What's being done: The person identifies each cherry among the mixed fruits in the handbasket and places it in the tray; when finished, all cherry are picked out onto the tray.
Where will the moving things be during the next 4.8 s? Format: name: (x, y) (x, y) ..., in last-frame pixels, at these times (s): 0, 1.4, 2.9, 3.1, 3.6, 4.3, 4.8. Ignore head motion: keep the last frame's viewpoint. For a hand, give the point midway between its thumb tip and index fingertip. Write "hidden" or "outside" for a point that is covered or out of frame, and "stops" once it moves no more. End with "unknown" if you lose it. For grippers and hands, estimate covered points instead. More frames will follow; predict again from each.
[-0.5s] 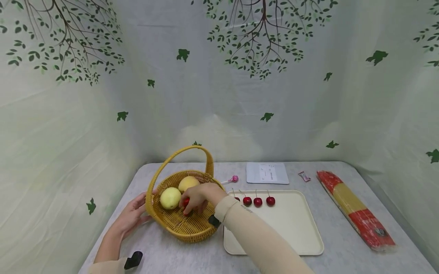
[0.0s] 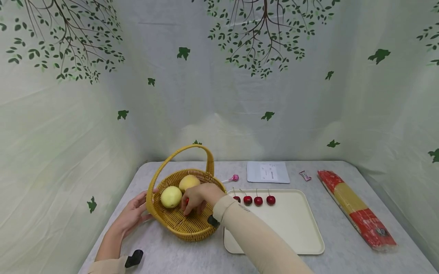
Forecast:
red cherry: hidden (193, 205) (243, 183) (254, 183) (280, 188) (282, 197) (282, 199)
right hand: (179, 214) (186, 207) (235, 185) (246, 185) (269, 190) (272, 198) (271, 199)

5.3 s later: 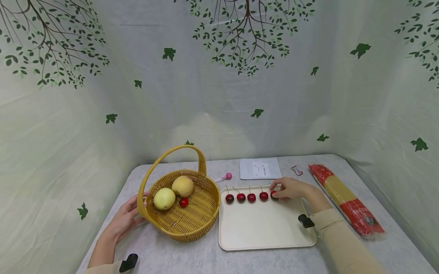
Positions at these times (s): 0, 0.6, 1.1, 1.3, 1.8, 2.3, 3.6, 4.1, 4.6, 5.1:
right hand: (264, 194) (247, 182) (211, 185) (200, 188) (184, 194) (174, 202) (175, 211) (184, 212) stops

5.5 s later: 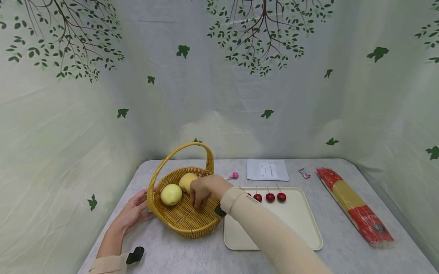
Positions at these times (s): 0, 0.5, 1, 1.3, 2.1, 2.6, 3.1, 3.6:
red cherry: hidden (201, 195) (214, 189) (219, 186) (261, 181) (281, 184) (297, 193) (295, 197)
right hand: (189, 206) (195, 198) (206, 193) (212, 189) (252, 184) (273, 185) (288, 195) (286, 199)

